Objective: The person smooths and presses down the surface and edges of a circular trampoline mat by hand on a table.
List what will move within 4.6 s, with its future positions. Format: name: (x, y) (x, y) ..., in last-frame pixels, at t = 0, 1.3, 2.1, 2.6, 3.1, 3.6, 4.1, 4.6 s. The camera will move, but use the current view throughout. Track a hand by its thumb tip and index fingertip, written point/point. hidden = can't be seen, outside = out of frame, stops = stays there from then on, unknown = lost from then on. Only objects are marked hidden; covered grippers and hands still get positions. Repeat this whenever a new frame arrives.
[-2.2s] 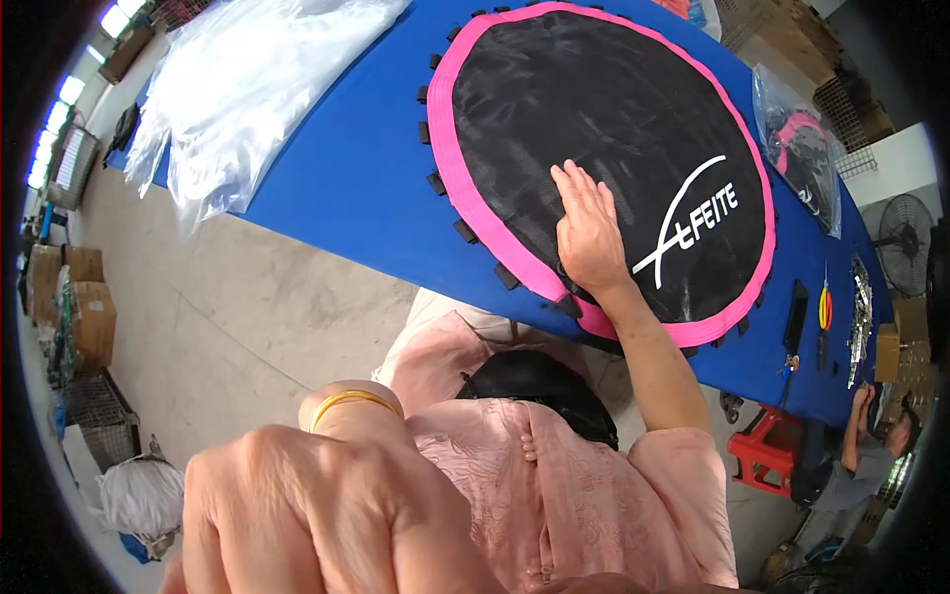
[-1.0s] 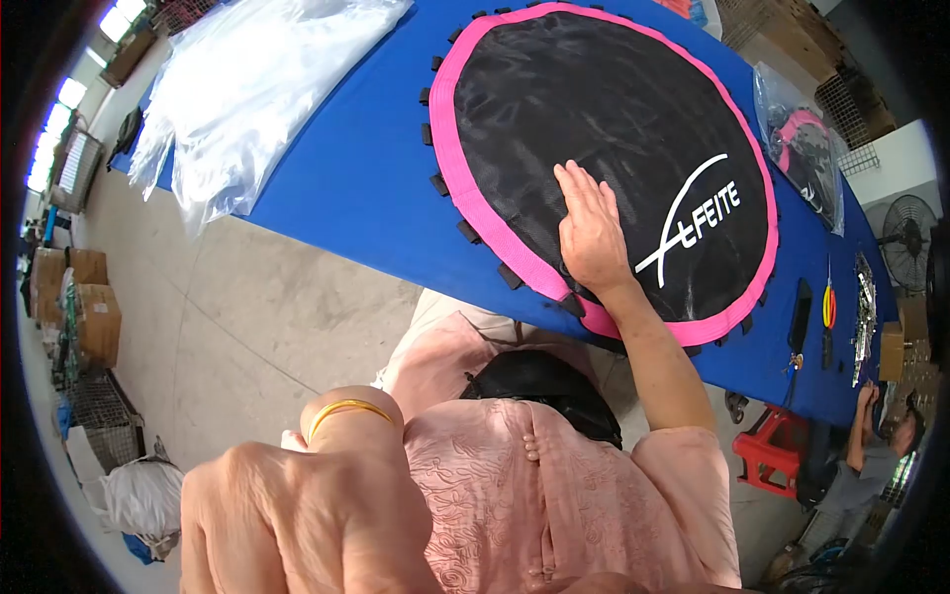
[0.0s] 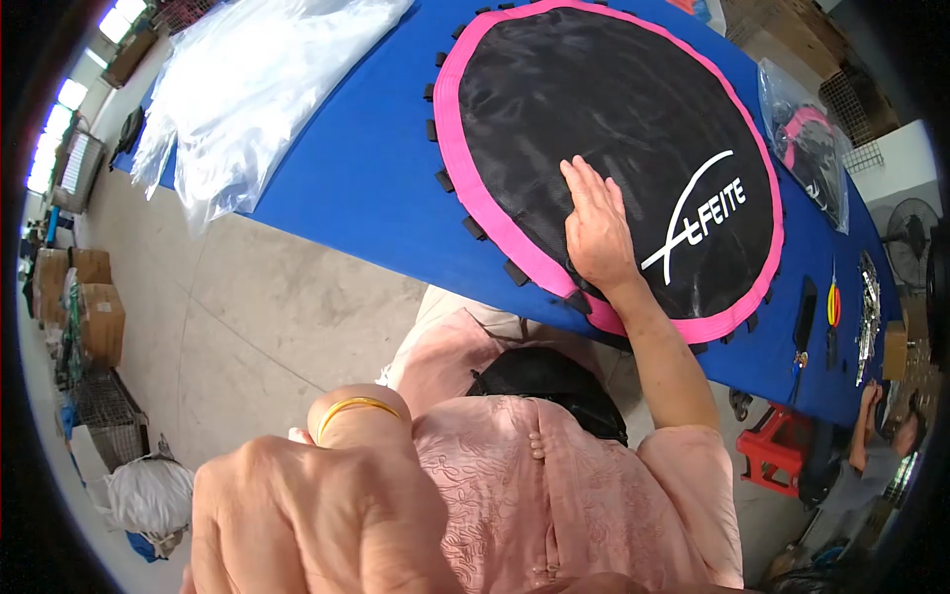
left hand: outside (767, 430)/(764, 414) (663, 389)/(713, 361) (535, 261)/(511, 214) (534, 262)/(515, 215) (536, 261)/(527, 218) (535, 260)/(524, 221) unknown
right hand: (580, 209)/(570, 164) (574, 211)/(570, 165) (574, 216)/(571, 166) (573, 213)/(568, 163) (516, 167)/(502, 118) (564, 129)/(556, 85) (523, 167)/(507, 120) (531, 190)/(524, 133)

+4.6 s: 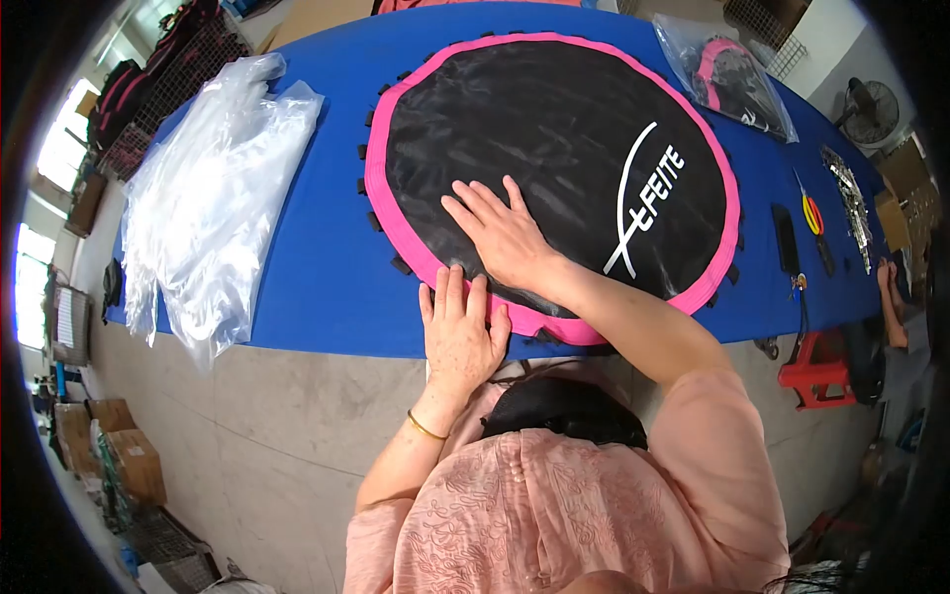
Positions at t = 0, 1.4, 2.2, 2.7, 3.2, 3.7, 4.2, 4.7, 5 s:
right hand: (477, 245)/(450, 198) (477, 249)/(447, 212) (459, 222)/(429, 187) (438, 234)/(413, 197) (470, 245)/(438, 212) (502, 256)/(471, 223) (567, 243)/(539, 204) (524, 262)/(492, 227) (571, 257)/(544, 218)

